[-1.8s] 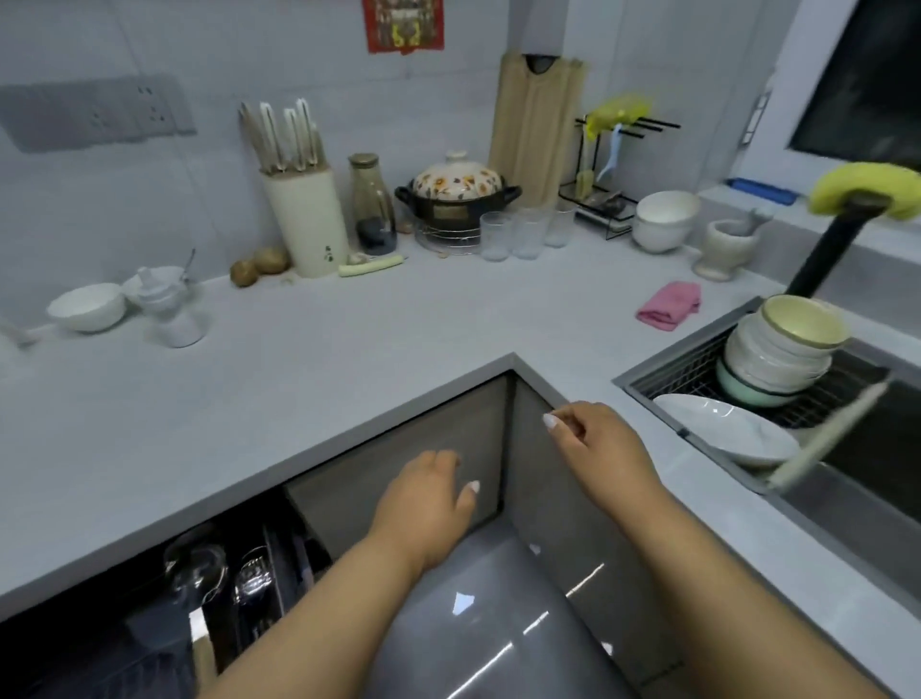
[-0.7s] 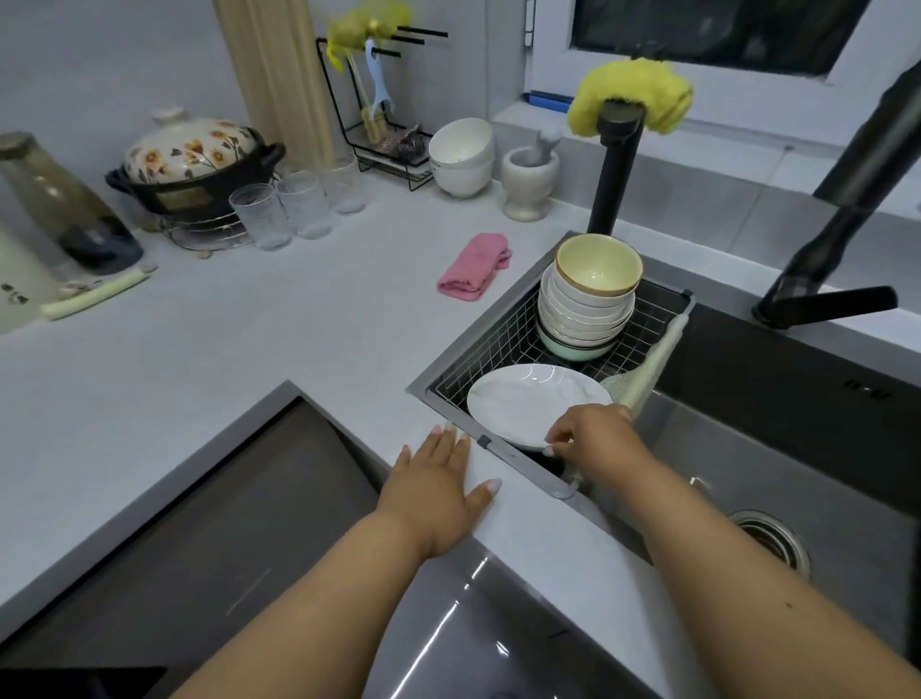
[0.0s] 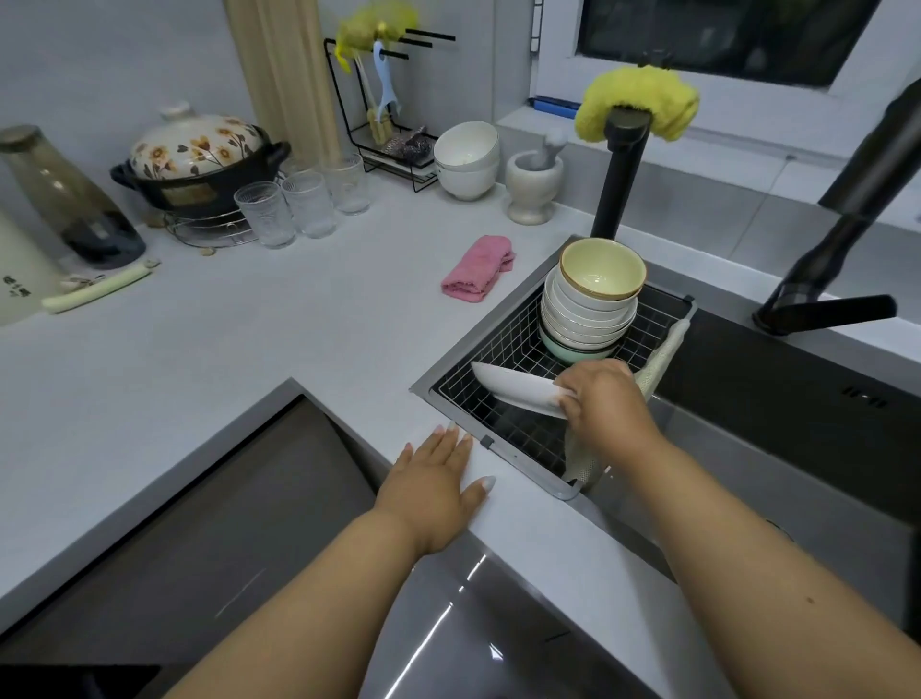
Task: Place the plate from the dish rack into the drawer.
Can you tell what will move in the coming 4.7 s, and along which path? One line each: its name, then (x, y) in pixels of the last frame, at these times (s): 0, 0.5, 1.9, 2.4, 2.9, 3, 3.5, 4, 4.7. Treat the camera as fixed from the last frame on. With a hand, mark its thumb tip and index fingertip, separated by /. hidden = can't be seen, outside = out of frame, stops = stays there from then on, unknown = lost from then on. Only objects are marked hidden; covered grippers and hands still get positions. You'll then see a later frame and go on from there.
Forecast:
white plate: (521, 389) (400, 382) outside outside outside outside outside outside outside
left hand: (485, 473)/(466, 427) (321, 361)/(376, 382) unknown
right hand: (555, 386)/(551, 383) (451, 403)/(445, 400) outside outside outside outside outside outside outside

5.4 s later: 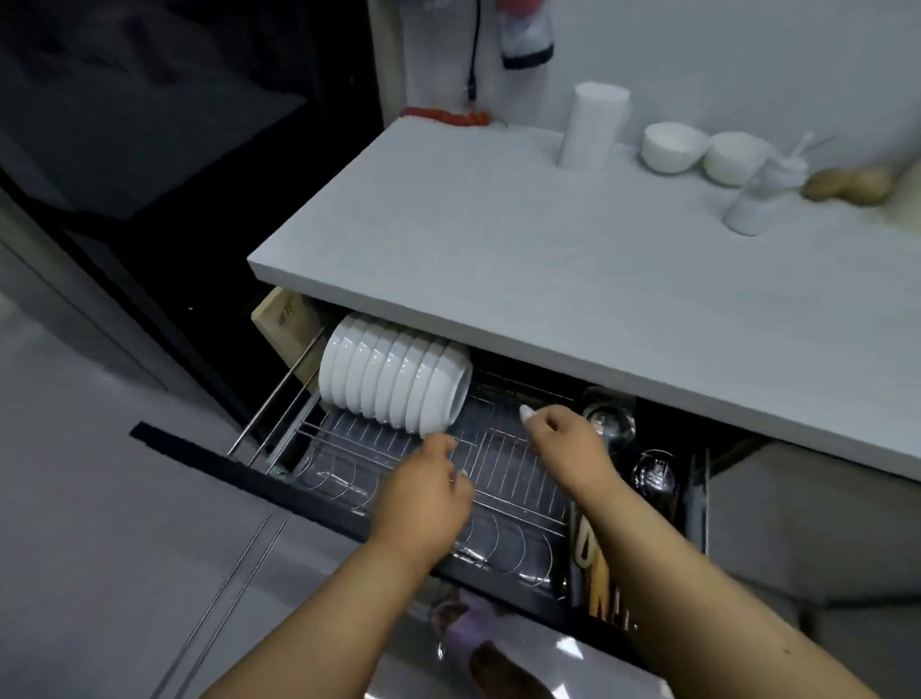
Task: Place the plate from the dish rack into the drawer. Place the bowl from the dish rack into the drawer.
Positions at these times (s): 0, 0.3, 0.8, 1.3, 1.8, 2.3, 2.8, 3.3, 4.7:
yellow bowl with cartoon print: hidden hidden hidden hidden hidden hidden hidden outside (435, 490)
left hand: (461, 462)/(456, 434) (599, 477)/(596, 461) outside outside outside outside outside outside (273, 475)/(311, 476)
right hand: (521, 403)/(534, 439) (682, 448)/(676, 477) outside unknown

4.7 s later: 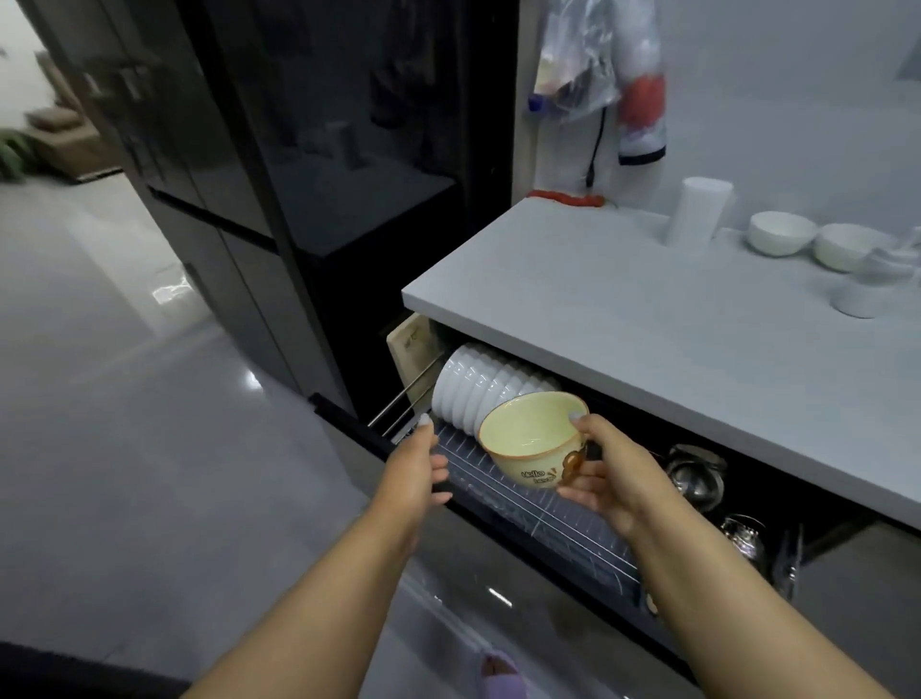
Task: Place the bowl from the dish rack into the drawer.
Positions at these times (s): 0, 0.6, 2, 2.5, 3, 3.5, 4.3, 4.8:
yellow bowl with cartoon print: (534, 438) (447, 410) (400, 443) (408, 440) stops
left hand: (424, 416)/(440, 432) (377, 372)/(366, 384) (364, 402)/(357, 387) (383, 393)/(377, 375) (485, 389)/(489, 378) (672, 479)/(672, 456) outside outside
right hand: (569, 419)/(567, 432) (460, 400)/(467, 413) (396, 422)/(428, 435) (425, 383)/(431, 405) (543, 376)/(556, 390) (816, 526)/(836, 541) unknown

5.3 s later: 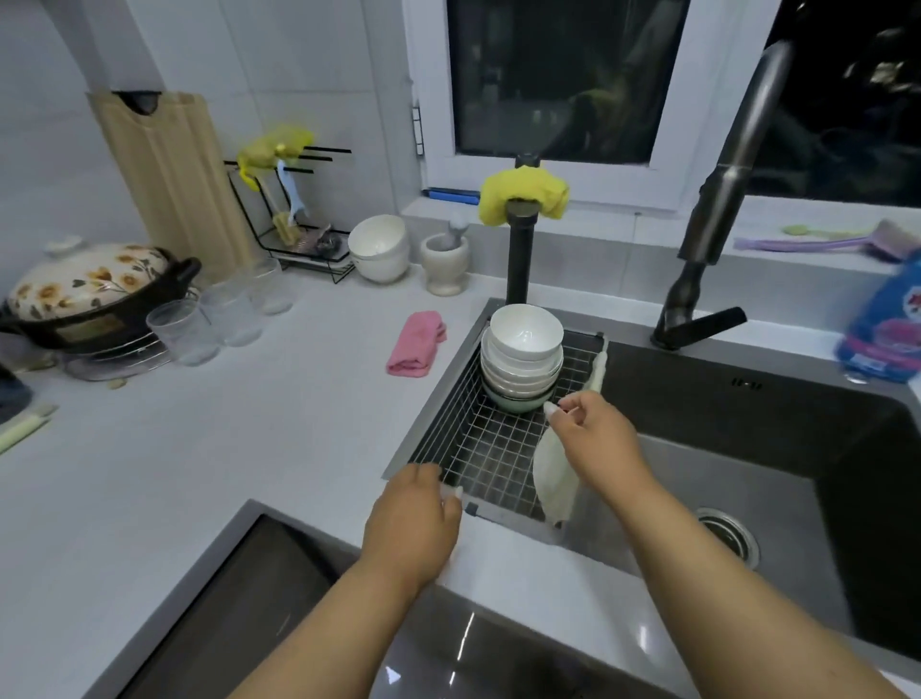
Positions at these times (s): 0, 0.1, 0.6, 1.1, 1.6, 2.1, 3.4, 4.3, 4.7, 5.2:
small white bowl: (525, 333) (525, 333) (522, 332) (523, 314) (397, 405) outside hidden hidden hidden hidden
left hand: (455, 480)/(443, 461) (473, 449)/(458, 441) (488, 407)/(469, 398) (475, 388)/(469, 397) (348, 400)/(364, 396) outside unknown
right hand: (548, 402)/(554, 409) (560, 364)/(562, 374) (545, 327)/(560, 329) (561, 309)/(555, 300) (425, 373)/(422, 372) outside unknown

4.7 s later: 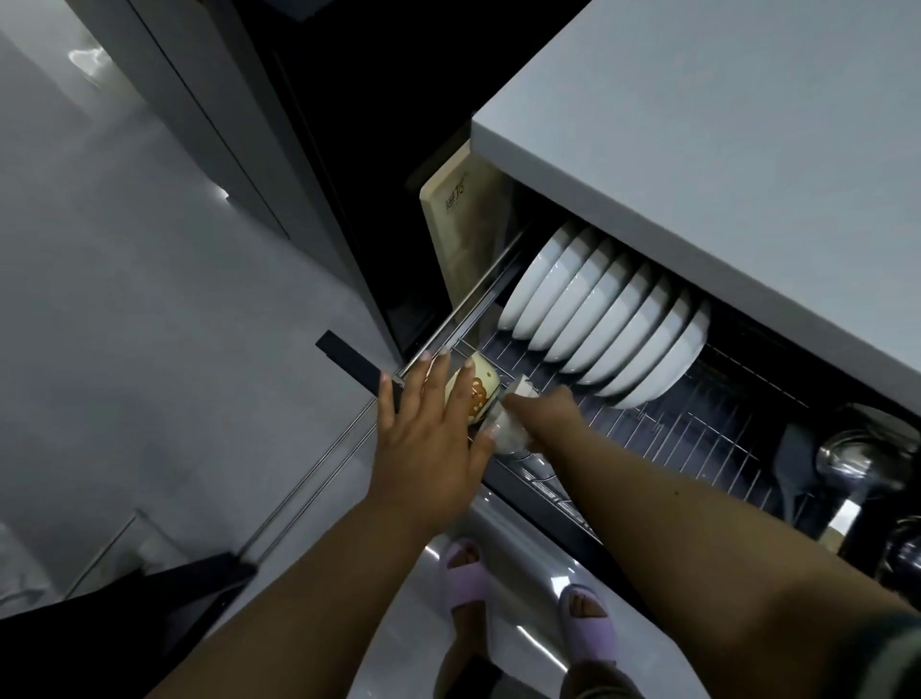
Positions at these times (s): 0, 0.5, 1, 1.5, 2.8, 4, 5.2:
small white bowl: (509, 419) (490, 416) (501, 409) stops
left hand: (494, 417)/(464, 368) (492, 414)/(460, 368) (505, 420)/(464, 364) (664, 401)/(635, 330) unknown
right hand: (492, 395)/(531, 403) (478, 387)/(524, 393) (518, 346)/(555, 346) (859, 395)/(894, 385) unknown

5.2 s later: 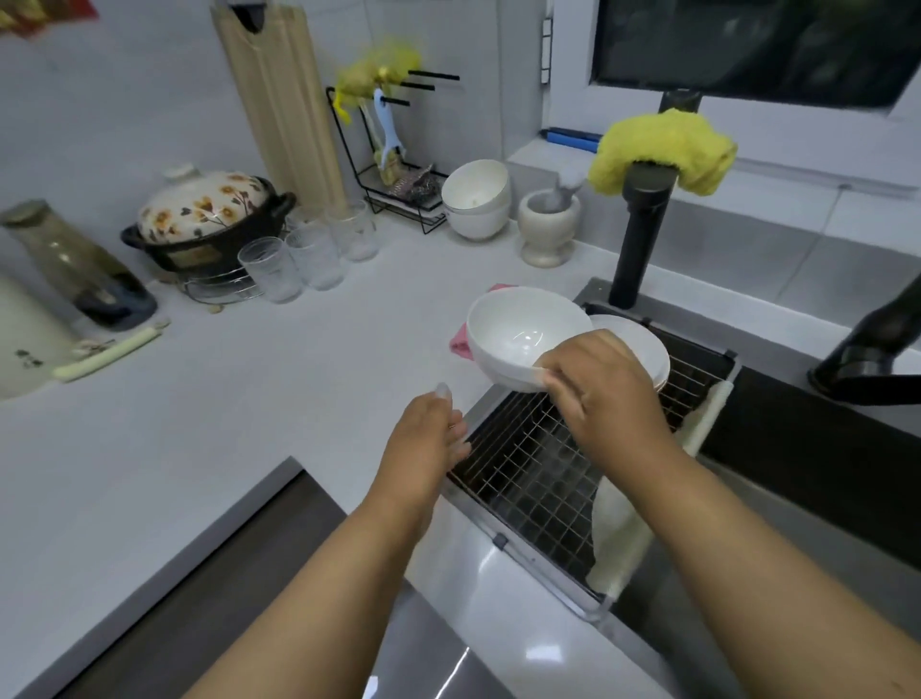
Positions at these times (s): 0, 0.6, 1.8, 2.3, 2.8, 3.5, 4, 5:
small white bowl: (527, 336) outside hidden hidden hidden outside outside hidden
left hand: (443, 384)/(461, 397) (84, 628)/(132, 605) unknown
right hand: (544, 373)/(543, 372) (141, 655)/(166, 590) unknown

